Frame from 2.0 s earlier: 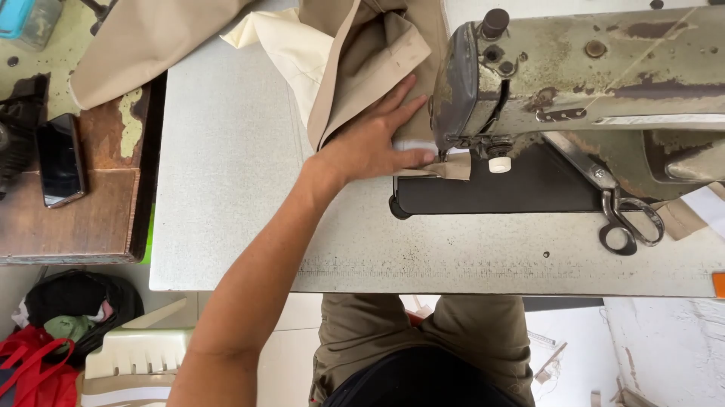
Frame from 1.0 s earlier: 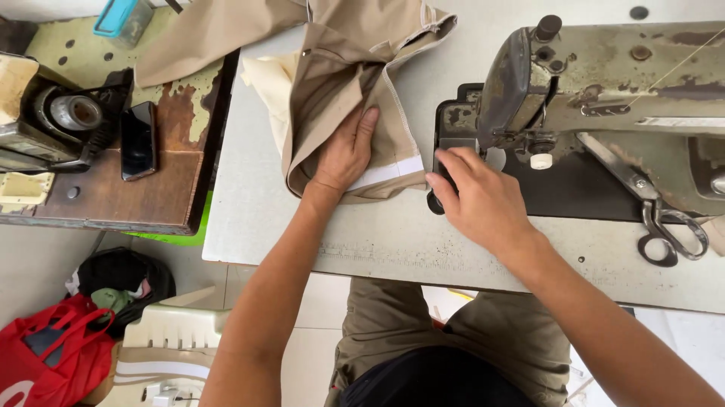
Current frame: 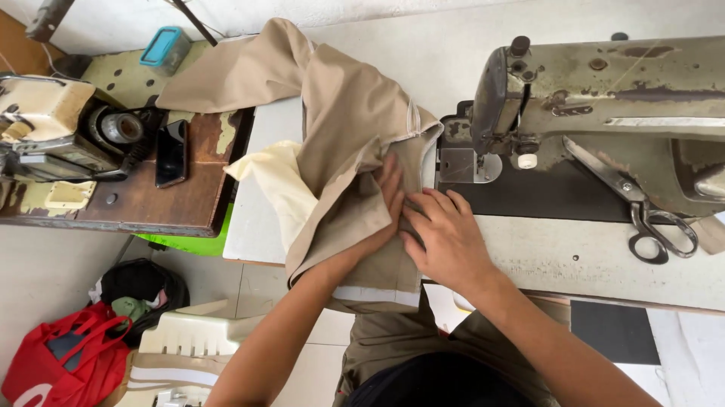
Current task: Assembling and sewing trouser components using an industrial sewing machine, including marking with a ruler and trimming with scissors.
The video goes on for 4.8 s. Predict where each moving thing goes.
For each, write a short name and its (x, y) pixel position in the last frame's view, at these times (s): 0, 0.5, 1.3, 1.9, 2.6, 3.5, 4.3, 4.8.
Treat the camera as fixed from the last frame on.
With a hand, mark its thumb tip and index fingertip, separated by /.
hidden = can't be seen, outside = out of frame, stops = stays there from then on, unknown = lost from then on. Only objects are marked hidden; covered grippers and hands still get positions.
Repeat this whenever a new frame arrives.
khaki trousers: (340, 147) (316, 154) (341, 175) (330, 169) (349, 188) (363, 215) (369, 210) (370, 203)
left hand: (388, 186)/(397, 167) (343, 161)/(334, 138) (380, 179)/(444, 148) (416, 193)/(419, 180) (456, 178)/(458, 157) (484, 196)/(471, 158) stops
right hand: (403, 233)/(405, 212) (367, 202)/(365, 173) (407, 239)/(424, 197) (344, 185)/(343, 171) (524, 167)/(528, 171) (488, 179)/(485, 182) (520, 165)/(516, 172) outside

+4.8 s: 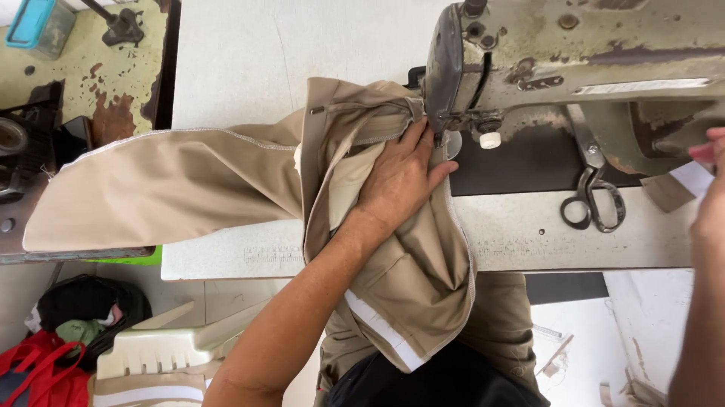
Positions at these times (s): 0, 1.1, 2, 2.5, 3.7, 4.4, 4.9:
khaki trousers: (328, 192) (331, 188) (330, 199) (336, 192) (336, 151) (334, 143) (333, 126)
left hand: (454, 166)/(431, 128) (458, 161)/(431, 117) (421, 158)/(422, 161) (438, 216)/(444, 195) (433, 170)/(438, 153) (430, 196)/(430, 186) (420, 179)/(428, 164)
right hand: outside/(706, 131) (458, 133)/(455, 134) (534, 265)/(518, 246) (493, 250)/(462, 235) (483, 217)/(456, 200) (487, 218)/(461, 205) (476, 211)/(454, 190)

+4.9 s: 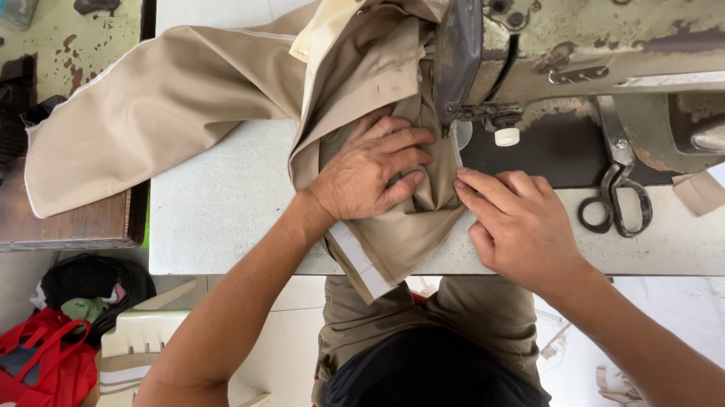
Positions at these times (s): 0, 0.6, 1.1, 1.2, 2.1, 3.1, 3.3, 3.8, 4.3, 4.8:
khaki trousers: (323, 113) (325, 124) (313, 163) (314, 159) (325, 131) (312, 96) (319, 93) (321, 98) (310, 149) (302, 132)
left hand: (422, 177)/(431, 159) (357, 270)/(364, 243) (486, 271)/(474, 258) (462, 199)/(456, 181) (436, 216)/(441, 198) (430, 169)/(438, 153) (431, 163)/(433, 151) (378, 239)/(381, 222) (456, 253)/(448, 211) (445, 235)/(441, 175)
right hand: (483, 213)/(459, 188) (480, 216)/(458, 187) (463, 296)/(443, 270) (464, 294)/(437, 260) (505, 279)/(462, 260) (500, 238)/(454, 215) (486, 226)/(453, 210) (476, 234)/(450, 200) (461, 289)/(453, 261) (460, 274)/(457, 251)

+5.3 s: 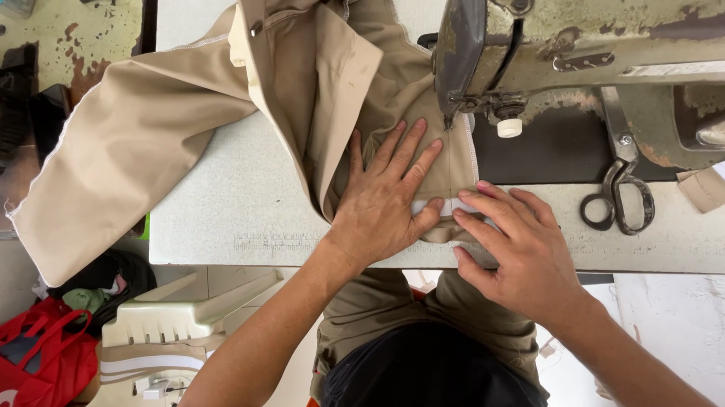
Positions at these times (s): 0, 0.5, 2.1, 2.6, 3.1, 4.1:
khaki trousers: (306, 102) (299, 83) (276, 39) (285, 30) (284, 27) (271, 27)
left hand: (443, 202)/(439, 142) (444, 175)/(438, 115) (438, 116)/(433, 64) (439, 110)/(436, 53) (437, 154)/(429, 141) (440, 145)/(429, 154)
right hand: (455, 243)/(456, 216) (460, 218)/(458, 191) unknown

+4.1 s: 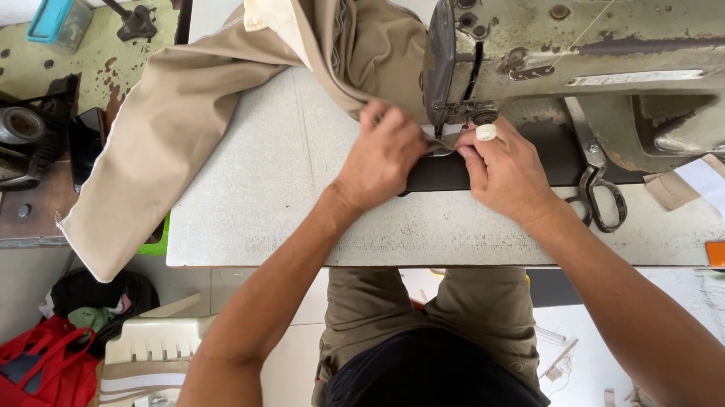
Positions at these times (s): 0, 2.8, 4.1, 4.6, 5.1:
khaki trousers: (289, 51) (275, 54) (230, 160) (206, 245) (243, 402)
left hand: (429, 145)/(420, 154) (404, 56)/(390, 56) (324, 221)/(309, 191) (348, 295)/(319, 278) (5, 364)/(15, 358)

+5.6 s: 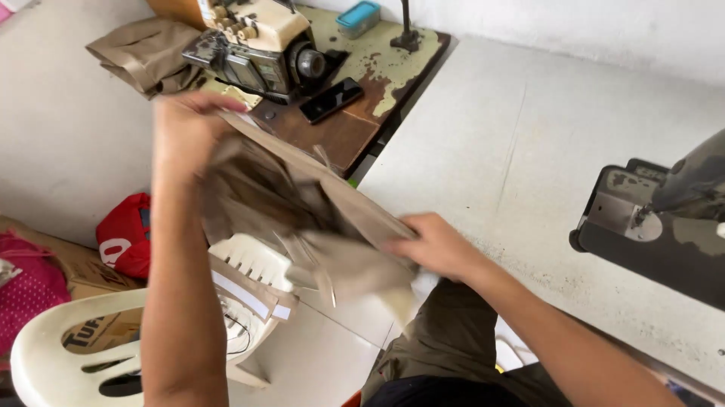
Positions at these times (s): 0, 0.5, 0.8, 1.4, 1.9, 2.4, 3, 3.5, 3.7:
khaki trousers: (312, 215) (440, 139) (461, 155) (490, 193) (528, 189) (515, 201) (544, 184) (529, 188) (529, 192)
left hand: (226, 136)/(248, 111) (509, 254)/(519, 248) (540, 246)/(518, 244) (574, 211)/(586, 184) (655, 228)/(666, 195) (412, 230)/(389, 185) (523, 103)/(536, 102) (613, 236)/(614, 220) (617, 230)/(612, 224)
right hand: (381, 245)/(385, 242) (629, 126)/(664, 45) (552, 268)/(549, 241) (568, 298)/(558, 295) (596, 307)/(595, 296) (586, 306)/(593, 308) (594, 307)/(590, 309) (554, 268)/(580, 246) (554, 269)/(581, 245)

